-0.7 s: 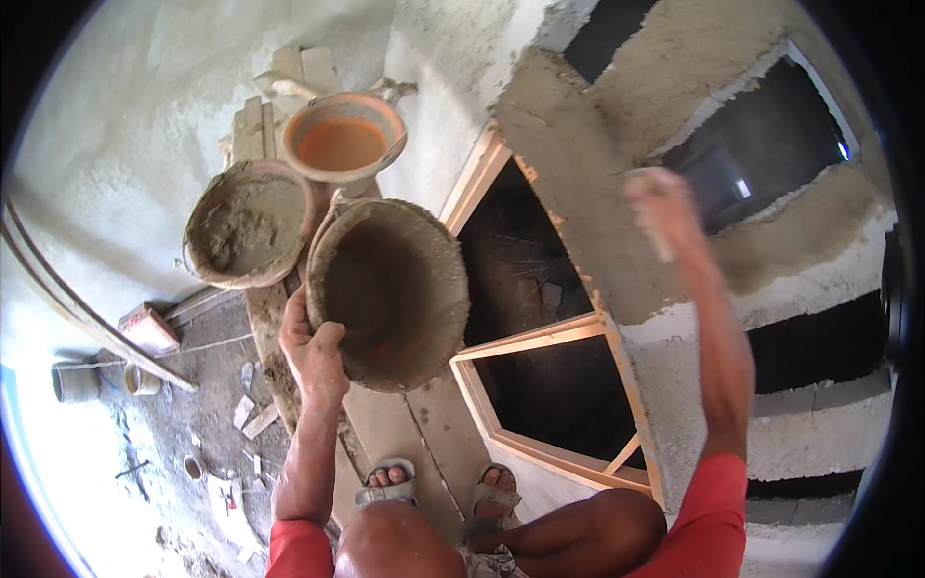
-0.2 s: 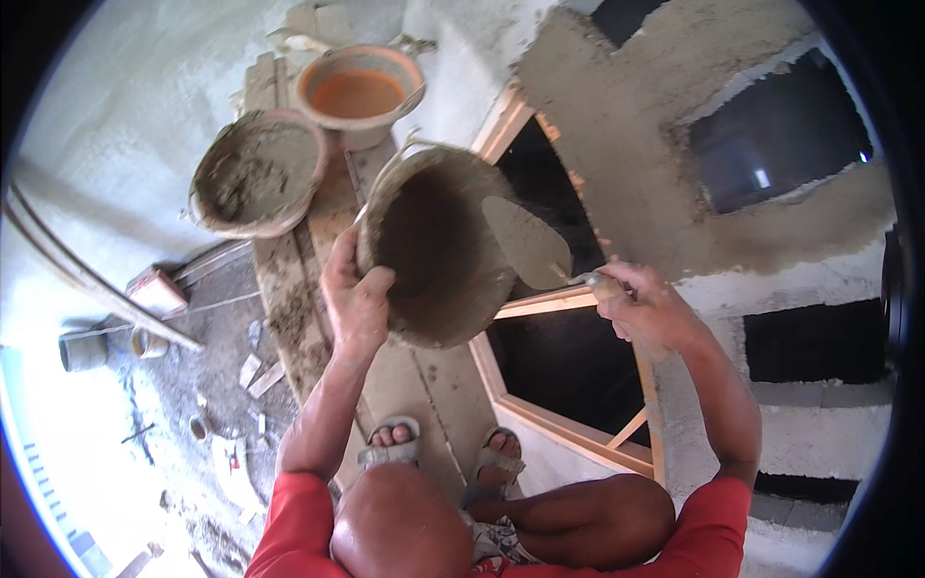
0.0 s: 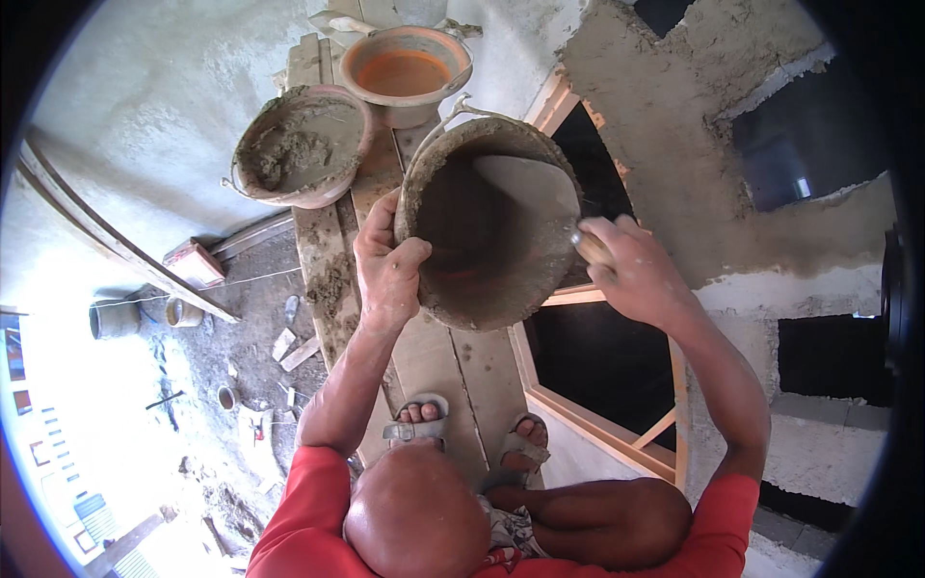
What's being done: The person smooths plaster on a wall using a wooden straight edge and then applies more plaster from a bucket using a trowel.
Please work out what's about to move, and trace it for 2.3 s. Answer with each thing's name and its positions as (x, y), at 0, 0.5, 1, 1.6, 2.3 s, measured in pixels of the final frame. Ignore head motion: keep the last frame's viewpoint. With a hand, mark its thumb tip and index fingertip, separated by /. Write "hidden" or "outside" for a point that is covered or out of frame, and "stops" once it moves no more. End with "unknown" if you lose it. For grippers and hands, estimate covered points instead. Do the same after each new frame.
mortar-coated white bucket: (488, 221) (491, 228) (508, 234) (495, 226) (504, 214)
trowel with wooden handle: (546, 202) (516, 196) (522, 200) (502, 279) (560, 184)
left hand: (423, 247)/(422, 188) (419, 254)/(422, 189) (443, 255)/(448, 192) (449, 255)/(443, 194) (465, 262)/(465, 181)
right hand: (602, 269)/(592, 226) (574, 264)/(556, 224) (562, 263)/(541, 222) (550, 308)/(534, 275) (594, 250)/(584, 209)

